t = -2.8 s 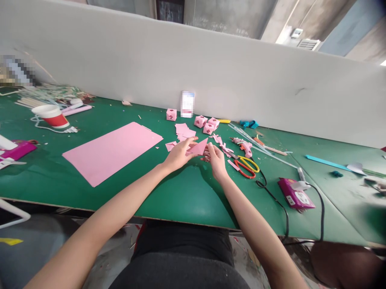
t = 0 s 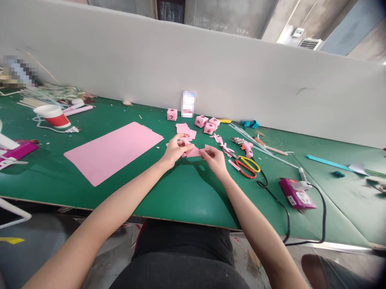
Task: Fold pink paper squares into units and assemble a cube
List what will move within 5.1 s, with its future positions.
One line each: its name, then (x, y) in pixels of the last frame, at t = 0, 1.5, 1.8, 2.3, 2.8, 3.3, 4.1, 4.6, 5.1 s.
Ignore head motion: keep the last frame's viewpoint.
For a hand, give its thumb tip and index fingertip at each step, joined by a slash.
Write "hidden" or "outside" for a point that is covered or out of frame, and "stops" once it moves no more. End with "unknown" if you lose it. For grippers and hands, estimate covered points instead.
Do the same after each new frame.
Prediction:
small pink paper square: (192, 150) (191, 149) (191, 149) (192, 149) (198, 140) (192, 144) (191, 146) (197, 150) (197, 152)
left hand: (195, 146)/(189, 137) (190, 140)/(182, 132) (188, 139)/(181, 133) (188, 139)/(180, 133) (190, 136)/(186, 132) (190, 140)/(189, 135) (192, 152)/(191, 139) (194, 150)/(193, 141) (199, 152)/(196, 141)
right hand: (199, 150)/(200, 154) (200, 151)/(202, 155) (200, 151)/(201, 155) (201, 150)/(203, 155) (208, 146)/(208, 150) (202, 150)/(202, 153) (190, 157)/(195, 146) (207, 144)/(202, 147) (198, 152)/(197, 152)

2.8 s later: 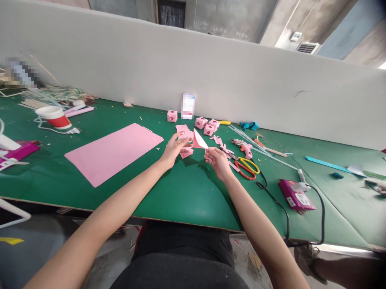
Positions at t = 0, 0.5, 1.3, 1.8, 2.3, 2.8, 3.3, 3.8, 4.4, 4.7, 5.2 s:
small pink paper square: (198, 141) (192, 145) (191, 147) (197, 152) (197, 153) (197, 157) (201, 152) (202, 151) (203, 150) (202, 150) (200, 150)
left hand: (190, 137)/(186, 133) (190, 142)/(189, 137) (192, 153)/(191, 141) (194, 152)/(193, 142) (199, 153)/(196, 142) (199, 156)/(199, 145) (196, 146)/(194, 142) (200, 155)/(197, 145) (203, 159)/(199, 144) (201, 154)/(196, 143) (201, 155)/(197, 144)
right hand: (208, 148)/(208, 152) (202, 151)/(202, 155) (190, 158)/(195, 147) (207, 146)/(202, 148) (198, 153)/(197, 154) (197, 152)/(195, 156) (201, 152)/(202, 150) (201, 151)/(202, 150) (202, 150)/(204, 152) (202, 148)/(204, 151) (201, 150)/(201, 152)

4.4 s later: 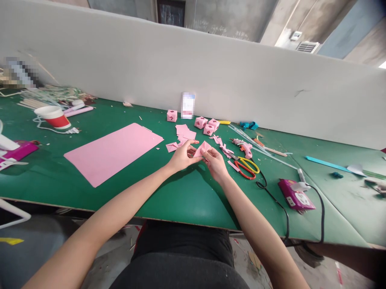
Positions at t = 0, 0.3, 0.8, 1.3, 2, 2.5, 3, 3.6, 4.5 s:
left hand: (202, 158)/(198, 144) (201, 154)/(196, 143) (201, 155)/(197, 143) (201, 156)/(198, 145) (201, 156)/(198, 145) (201, 156)/(197, 143) (199, 155)/(192, 140) (200, 151)/(192, 139) (200, 150)/(190, 137)

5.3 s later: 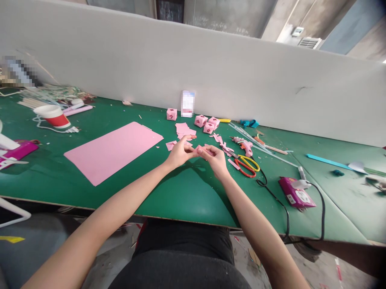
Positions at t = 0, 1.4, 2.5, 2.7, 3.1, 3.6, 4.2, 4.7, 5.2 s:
left hand: (203, 154)/(195, 138) (203, 153)/(197, 141) (198, 154)/(197, 142) (199, 152)/(196, 142) (196, 151)/(194, 140) (195, 153)/(196, 142) (193, 141)/(190, 138) (195, 144)/(189, 138) (197, 154)/(198, 144)
right hand: (198, 149)/(198, 150) (199, 149)/(200, 151) (201, 154)/(201, 145) (204, 152)/(205, 143) (211, 147)/(212, 140) (200, 150)/(200, 154) (206, 146)/(204, 147) (202, 153)/(198, 143) (201, 153)/(199, 154)

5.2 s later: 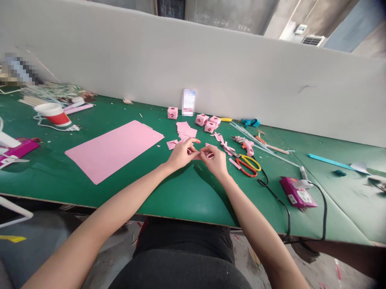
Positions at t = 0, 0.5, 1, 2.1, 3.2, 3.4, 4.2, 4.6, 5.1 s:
small pink paper square: (198, 155) (200, 153) (199, 152) (197, 152) (201, 146) (197, 145) (197, 146) (194, 146) (191, 145)
left hand: (198, 153)/(199, 143) (198, 150)/(197, 140) (197, 150)/(197, 140) (195, 151)/(196, 139) (203, 150)/(198, 136) (203, 148)/(196, 136) (195, 144)/(193, 133) (196, 146)/(192, 136) (194, 145)/(189, 135)
right hand: (202, 152)/(200, 153) (207, 148)/(206, 145) (209, 148)/(208, 150) (198, 152)/(196, 155) (204, 145)/(202, 146) (201, 146)/(199, 149) (201, 147)/(202, 149) (201, 148)/(202, 150) (204, 158)/(193, 149)

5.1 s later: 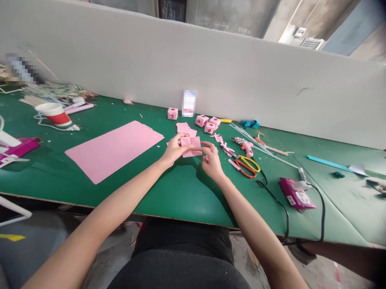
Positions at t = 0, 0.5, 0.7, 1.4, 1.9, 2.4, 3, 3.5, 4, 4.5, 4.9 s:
small pink paper square: (191, 146) (195, 146) (197, 146) (200, 145) (199, 149) (199, 150) (199, 150) (197, 151) (197, 152) (196, 147) (195, 145)
left hand: (193, 145)/(189, 136) (194, 138)/(193, 138) (200, 145)/(197, 137) (201, 148)/(197, 137) (201, 151)/(199, 140) (202, 153)/(200, 141) (202, 154)/(200, 141) (202, 157)/(199, 141) (201, 159)/(200, 141) (201, 153)/(195, 136) (201, 151)/(193, 135)
right hand: (203, 159)/(193, 150) (197, 152)/(196, 152) (199, 149)/(199, 152) (202, 147)/(208, 145) (201, 148)/(204, 150) (200, 149)/(201, 150) (201, 149)/(201, 151) (198, 150)/(199, 152) (198, 150)/(198, 152) (196, 152)/(199, 146) (198, 151)/(200, 153)

